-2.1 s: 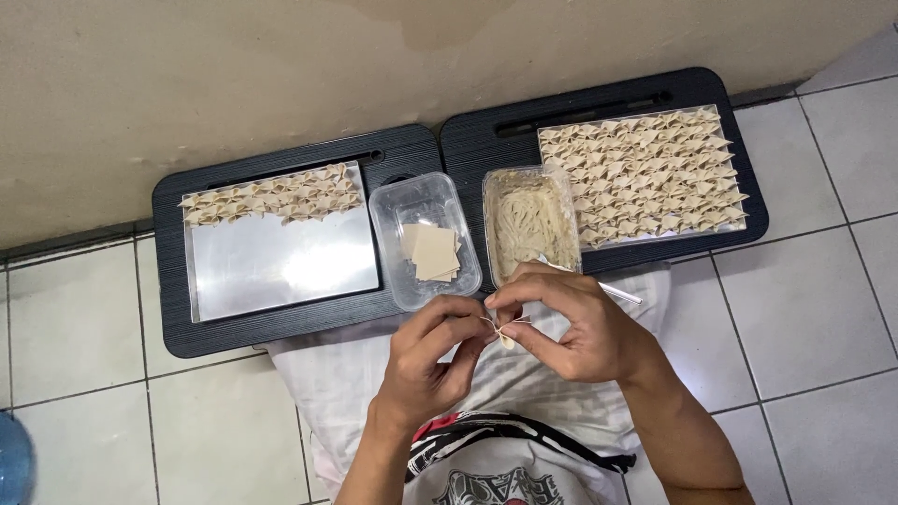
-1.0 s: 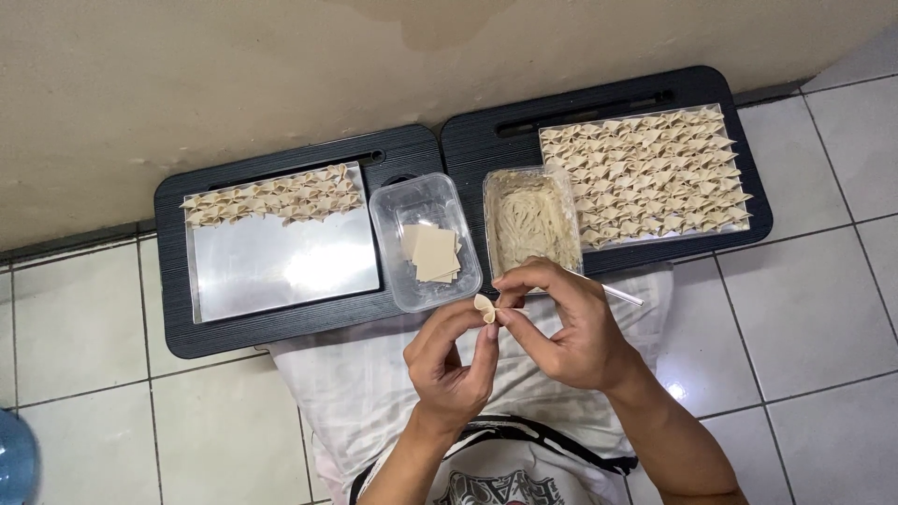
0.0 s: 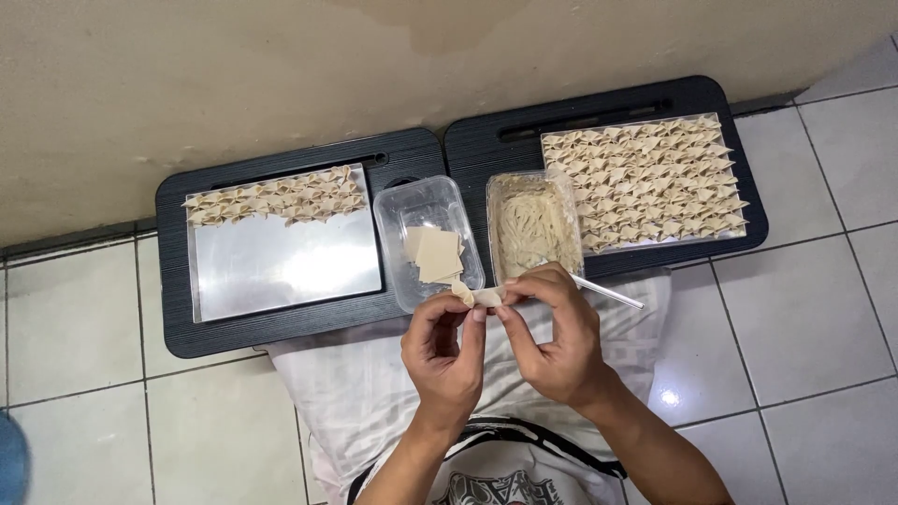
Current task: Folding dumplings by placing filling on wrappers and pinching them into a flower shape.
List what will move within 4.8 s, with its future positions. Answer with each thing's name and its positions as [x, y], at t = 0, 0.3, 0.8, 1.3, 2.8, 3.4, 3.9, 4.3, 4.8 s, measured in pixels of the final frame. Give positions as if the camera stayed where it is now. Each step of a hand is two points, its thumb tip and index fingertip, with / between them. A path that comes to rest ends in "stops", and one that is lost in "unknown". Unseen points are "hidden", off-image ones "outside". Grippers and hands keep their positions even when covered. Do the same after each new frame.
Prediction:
flower-shaped dumpling: [476, 296] [474, 297] [473, 304] [474, 306] [470, 313] [470, 316] [469, 315] [476, 325] [483, 323]
left hand: [483, 316]/[471, 308] [481, 314]/[467, 309] [483, 324]/[468, 317] [484, 325]/[469, 317] [477, 332]/[463, 324] [474, 331]/[464, 323] [475, 333]/[467, 321] [478, 340]/[469, 327] [480, 333]/[474, 324]
right hand: [502, 311]/[508, 286] [498, 314]/[500, 285] [498, 322]/[499, 297] [500, 318]/[494, 304] [517, 330]/[490, 323] [504, 331]/[490, 328] [510, 338]/[484, 340] [497, 337]/[501, 326] [503, 334]/[508, 290]

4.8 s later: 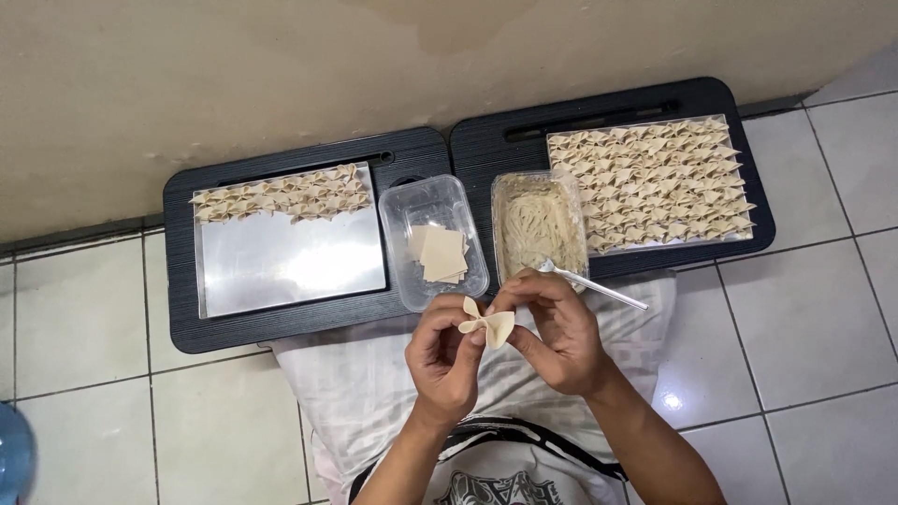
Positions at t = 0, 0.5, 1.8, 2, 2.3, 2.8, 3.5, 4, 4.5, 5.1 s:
flower-shaped dumpling: [485, 323] [488, 327] [497, 341] [498, 343] stops
left hand: [483, 333]/[477, 323] [485, 334]/[479, 328] [493, 344]/[490, 336] [495, 348]/[487, 341] [492, 352]/[489, 341] [492, 350]/[486, 340] [493, 352]/[491, 335] [491, 354]/[490, 341] stops
right hand: [505, 334]/[511, 290] [508, 336]/[506, 285] [511, 343]/[525, 305] [514, 349]/[528, 314] [510, 351]/[526, 314] [514, 352]/[526, 314] [510, 349]/[523, 313] [506, 350]/[522, 320] [507, 349]/[527, 315] [509, 353]/[530, 316]

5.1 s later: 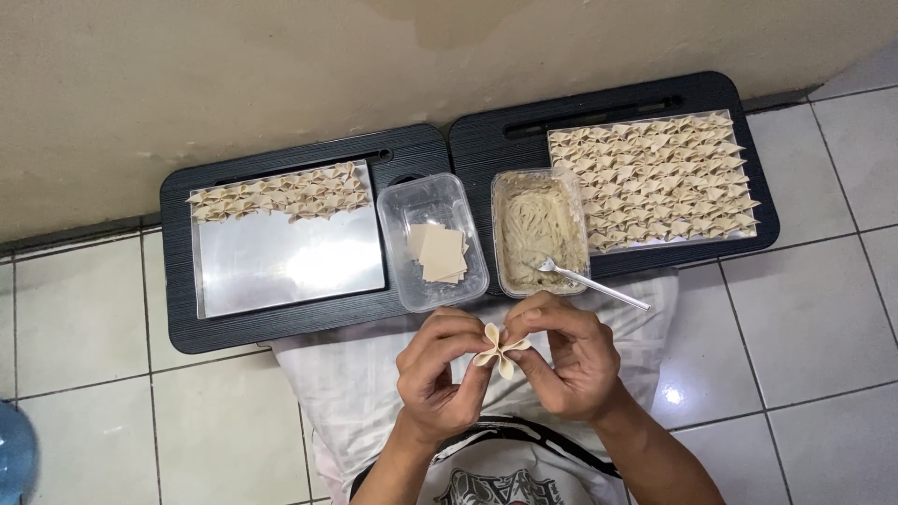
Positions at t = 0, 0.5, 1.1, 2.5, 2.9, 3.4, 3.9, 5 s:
flower-shaped dumpling: [498, 351] [498, 355] [495, 346] [491, 357] [489, 359] [486, 350] [454, 322] [319, 303]
left hand: [494, 357]/[491, 346] [489, 360]/[488, 350] [485, 353]/[488, 340] [482, 363]/[481, 353] [484, 362]/[480, 356] [477, 358]/[482, 346] [430, 333]/[426, 301] [321, 308]/[317, 288]
right hand: [508, 354]/[530, 318] [507, 356]/[530, 329] [506, 346]/[521, 331] [504, 354]/[516, 345] [497, 356]/[516, 346] [500, 347]/[485, 300] [469, 316]/[464, 312] [333, 306]/[331, 303]

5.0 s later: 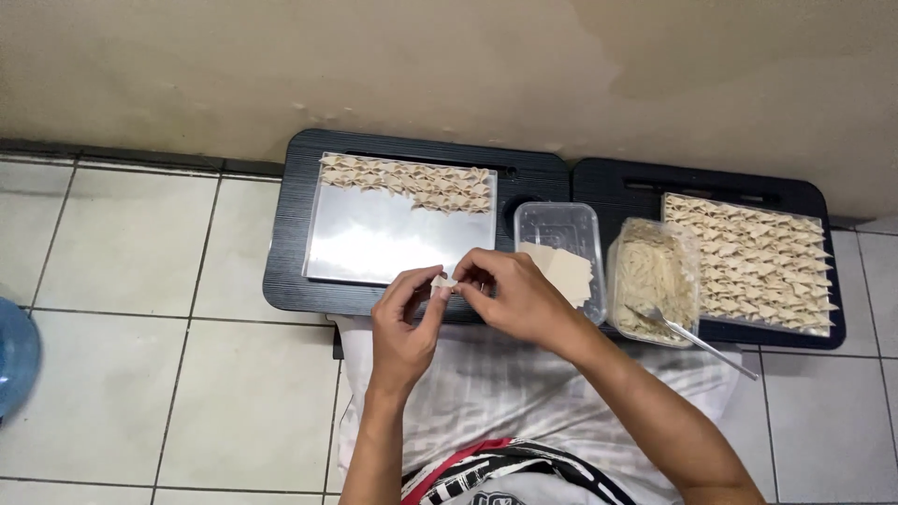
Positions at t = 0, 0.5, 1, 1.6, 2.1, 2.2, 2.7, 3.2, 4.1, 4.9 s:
flower-shaped dumpling: [445, 283] [403, 215] [388, 196] [400, 200] stops
left hand: [448, 289]/[445, 269] [386, 239]/[381, 229] [403, 227]/[392, 210] [415, 226]/[400, 209] [423, 237]/[408, 221] [440, 247]/[428, 229] [553, 298]/[551, 279] [557, 295]/[551, 272] [557, 292]/[556, 269] [556, 297]/[558, 275]
right hand: [463, 290]/[459, 287] [412, 215]/[412, 218] [403, 191]/[400, 186] [518, 244]/[519, 235] [574, 277]/[570, 264] [576, 282]/[571, 266] [569, 296]/[565, 274] [567, 294]/[565, 273] [569, 300]/[562, 271] [562, 285]/[556, 276]

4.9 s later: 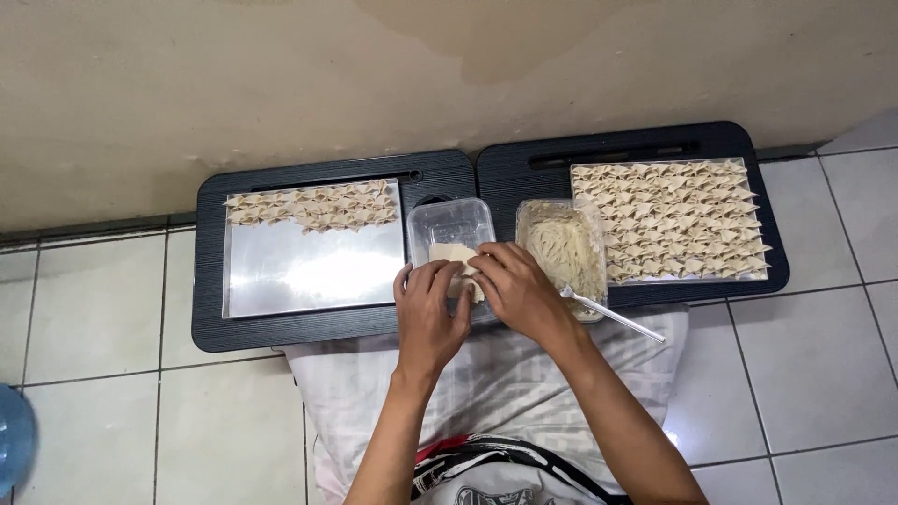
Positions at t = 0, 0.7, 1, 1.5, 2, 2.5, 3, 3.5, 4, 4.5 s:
square dumpling wrapper: [466, 274] [469, 273] [497, 283] [495, 286] [495, 285] [497, 286] [498, 287] [499, 288] [499, 287] [506, 293]
metal fork: [612, 314] [612, 314] [612, 314] [602, 315] [601, 295] [611, 305] [612, 296] [606, 284] [614, 284] [588, 302]
left hand: [468, 288]/[466, 265] [464, 276]/[466, 269] [469, 273]/[509, 282] [487, 287]/[504, 292] [487, 287]/[503, 294] [490, 287]/[507, 295] [491, 289]/[508, 299] [491, 290]/[508, 296] [491, 288]/[508, 295] [496, 291]/[513, 311]
right hand: [473, 274]/[469, 266] [483, 265]/[473, 259] [512, 295]/[506, 290] [605, 317]/[605, 293] [617, 311]/[598, 304] [622, 308]/[612, 312] [625, 301]/[615, 303] [622, 298]/[609, 293] [635, 298]/[616, 289] [614, 309]/[593, 302]

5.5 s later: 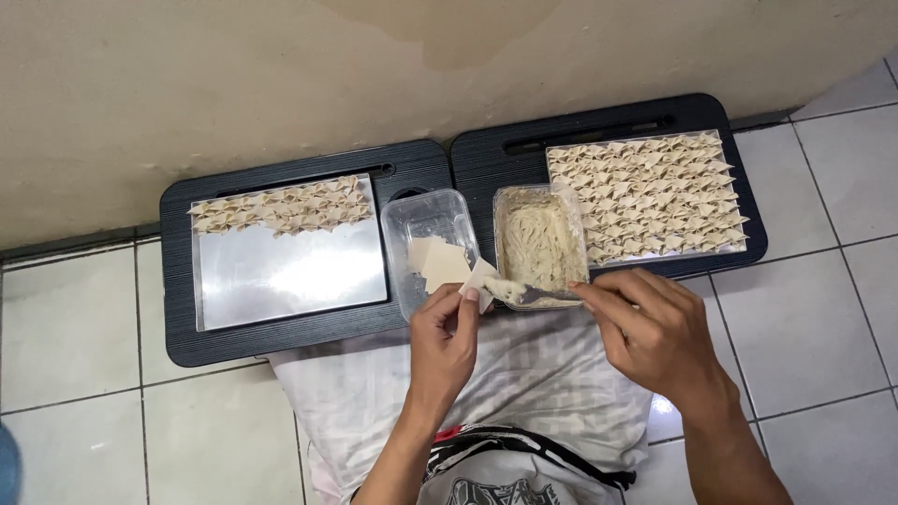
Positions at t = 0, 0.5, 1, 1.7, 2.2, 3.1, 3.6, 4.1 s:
left hand: [473, 293]/[492, 315] [476, 298]/[486, 300] [478, 296]/[496, 301] [472, 291]/[492, 307] [473, 297]/[483, 317] [466, 294]/[483, 300] [470, 296]/[481, 313] [467, 297]/[474, 314]
right hand: [595, 294]/[575, 290] [623, 322]/[575, 299] [623, 315]/[583, 290] [626, 315]/[585, 287] [624, 324]/[586, 301] [621, 325]/[582, 292] [620, 323]/[584, 296] [620, 331]/[573, 305]

